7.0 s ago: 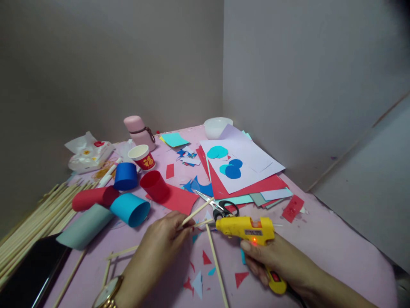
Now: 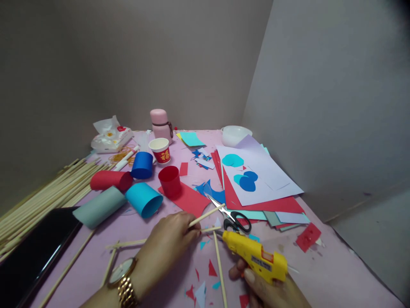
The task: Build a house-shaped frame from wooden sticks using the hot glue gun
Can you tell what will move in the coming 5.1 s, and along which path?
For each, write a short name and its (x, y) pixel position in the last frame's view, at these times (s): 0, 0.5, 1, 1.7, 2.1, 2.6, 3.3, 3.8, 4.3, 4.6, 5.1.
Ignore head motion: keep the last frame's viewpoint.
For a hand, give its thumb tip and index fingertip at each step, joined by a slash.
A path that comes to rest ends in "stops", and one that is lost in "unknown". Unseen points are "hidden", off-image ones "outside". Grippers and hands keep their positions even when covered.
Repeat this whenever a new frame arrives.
yellow hot glue gun: hidden hidden (266, 258) (266, 255) (272, 254) stops
short wooden stick: (197, 221) (197, 222) (193, 223) (191, 223) (189, 224) (169, 204) (168, 208) (170, 208) (171, 208) (168, 212) (167, 215)

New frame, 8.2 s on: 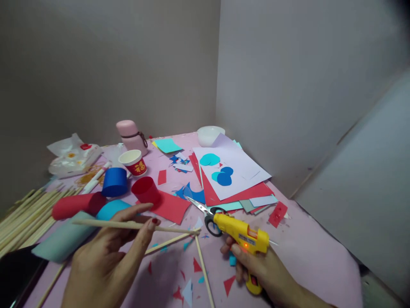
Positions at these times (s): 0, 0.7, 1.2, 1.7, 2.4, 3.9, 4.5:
yellow hot glue gun: (247, 237) (246, 240) (234, 235) (226, 233) (224, 235) stops
right hand: (230, 245)/(225, 245) (229, 248)/(225, 249) (220, 243)/(214, 246) (212, 241)/(204, 241) (210, 242)/(206, 244) (208, 246)/(205, 247) (207, 244)/(203, 244)

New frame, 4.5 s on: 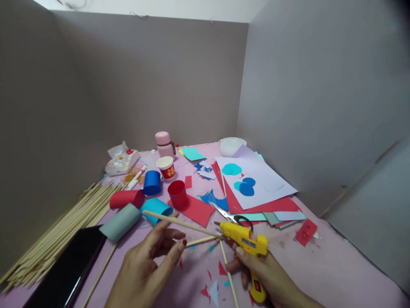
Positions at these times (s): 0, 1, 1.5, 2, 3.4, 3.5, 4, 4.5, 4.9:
yellow hot glue gun: (249, 241) (247, 240) (249, 241) (249, 242) (269, 245) (268, 247) (264, 257) (264, 254) (294, 245)
left hand: (180, 243)/(177, 222) (197, 240)/(197, 236) (192, 243)/(193, 235) (192, 241)/(191, 233) (202, 226)/(205, 232) (202, 226)/(206, 231) (201, 230)/(204, 235) (201, 233)/(202, 227) (202, 227)/(204, 229)
right hand: (234, 245)/(228, 246) (235, 244)/(226, 246) (235, 245)/(228, 249) (235, 246)/(229, 250) (251, 246)/(243, 258) (250, 251)/(242, 260) (246, 263)/(238, 269) (246, 261)/(239, 269) (274, 246)/(274, 250)

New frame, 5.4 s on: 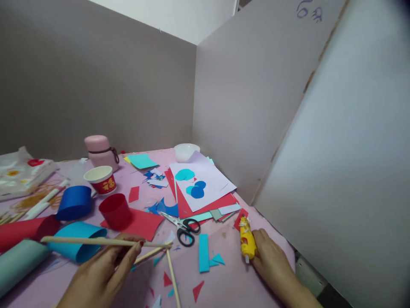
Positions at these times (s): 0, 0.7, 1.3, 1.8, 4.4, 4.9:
yellow hot glue gun: (247, 242) (249, 252) (249, 252) (249, 252) hidden hidden
short wooden stick: (108, 242) (120, 244) (165, 219) (179, 215) (152, 229) (152, 229)
left hand: (135, 251)/(138, 247) (141, 246)/(146, 252) (141, 259)/(147, 253) (146, 262)/(150, 276) outside unknown
right hand: (253, 249)/(248, 244) (196, 260)/(192, 255) (164, 247)/(164, 260) (164, 252)/(165, 262) unknown

